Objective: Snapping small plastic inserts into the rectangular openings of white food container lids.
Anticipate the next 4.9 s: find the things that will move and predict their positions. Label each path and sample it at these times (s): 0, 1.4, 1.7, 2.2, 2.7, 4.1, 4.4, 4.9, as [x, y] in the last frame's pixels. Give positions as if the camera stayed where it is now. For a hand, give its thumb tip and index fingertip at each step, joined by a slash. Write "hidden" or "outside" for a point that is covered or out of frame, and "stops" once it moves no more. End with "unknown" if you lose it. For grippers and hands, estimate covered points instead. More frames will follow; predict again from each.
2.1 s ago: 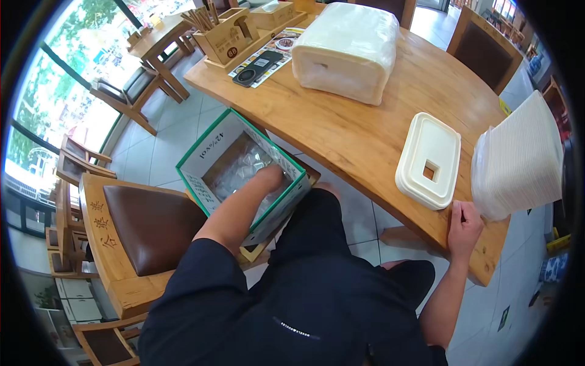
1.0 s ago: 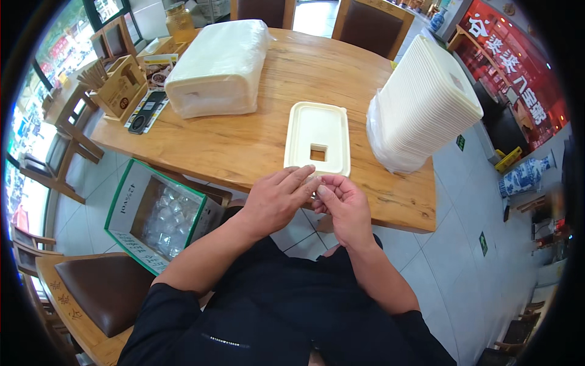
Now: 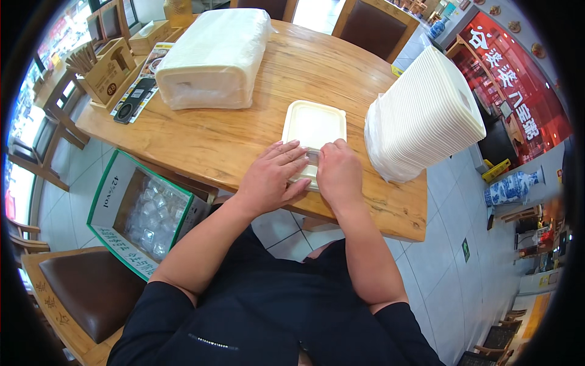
white container lid: [314, 137] [314, 137] [314, 137] [314, 137] [318, 140] [296, 132] [476, 73] [456, 86]
small clear plastic insert: [313, 156] [312, 159] [313, 157] [313, 159] [315, 152] [295, 158] [479, 94] [464, 98]
left hand: [307, 181]/[305, 160] [305, 181]/[304, 158] [305, 182]/[305, 159] [307, 186]/[304, 154] [311, 188]/[301, 142] [260, 150]/[263, 135] [297, 183]/[297, 158] [299, 187]/[299, 165]
right hand: [325, 155]/[325, 157] [309, 178]/[309, 164] [309, 181]/[312, 165] [315, 173]/[321, 159] [335, 160]/[347, 143] [295, 200]/[297, 174] [460, 130]/[476, 110] [465, 128]/[468, 109]

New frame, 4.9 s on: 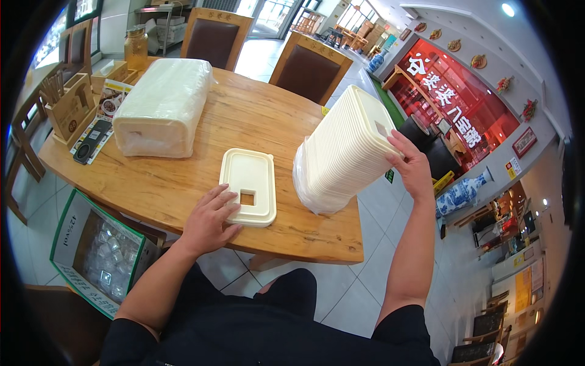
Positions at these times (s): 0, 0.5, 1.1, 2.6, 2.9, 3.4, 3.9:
left hand: [238, 226]/[236, 207] [118, 205]/[117, 203] [128, 257]/[124, 249] [236, 207]/[238, 194] [235, 208]/[238, 198] [235, 211]/[242, 198] [247, 225]/[244, 199]
right hand: [385, 155]/[388, 137] [348, 210]/[345, 208] [306, 222]/[305, 224] [259, 200]/[259, 194] [254, 207]/[254, 203] [251, 213]/[249, 202] [248, 220]/[249, 202]

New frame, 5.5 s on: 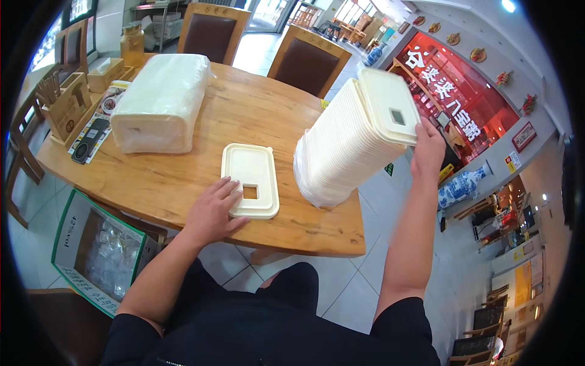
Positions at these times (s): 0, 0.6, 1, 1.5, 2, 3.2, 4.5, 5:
white container lid: [389, 105] [374, 107] [378, 110] stops
small clear plastic insert: [398, 116] [385, 118] stops
small clear plastic insert: hidden hidden hidden hidden hidden hidden [272, 189] [253, 191]
left hand: [244, 218]/[239, 193] [245, 217]/[239, 193] [244, 219]/[238, 193] [244, 219]/[238, 194] [108, 197]/[108, 201] [110, 233]/[106, 243] [238, 215]/[236, 202] [241, 217]/[240, 204]
right hand: [418, 123]/[420, 115] [370, 133]/[383, 121] [366, 132]/[382, 126] [362, 132]/[381, 127] [283, 203]/[289, 193] [281, 208]/[283, 202] [281, 190]/[274, 186] [260, 185]/[257, 181]

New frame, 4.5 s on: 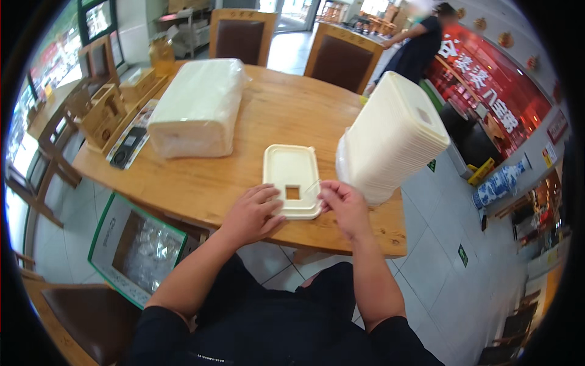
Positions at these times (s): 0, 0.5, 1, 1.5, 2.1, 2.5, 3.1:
small clear plastic insert: [314, 189] [295, 192] [294, 192] [293, 192] stops
left hand: [280, 216]/[278, 202] [283, 218]/[282, 205] [282, 219]/[282, 202] [283, 219]/[287, 195] stops
right hand: [323, 190]/[316, 186] [302, 185]/[299, 181] [301, 185]/[296, 181] [297, 195]/[295, 191] [293, 208]/[296, 187] [291, 207]/[296, 188] [286, 215]/[290, 191]

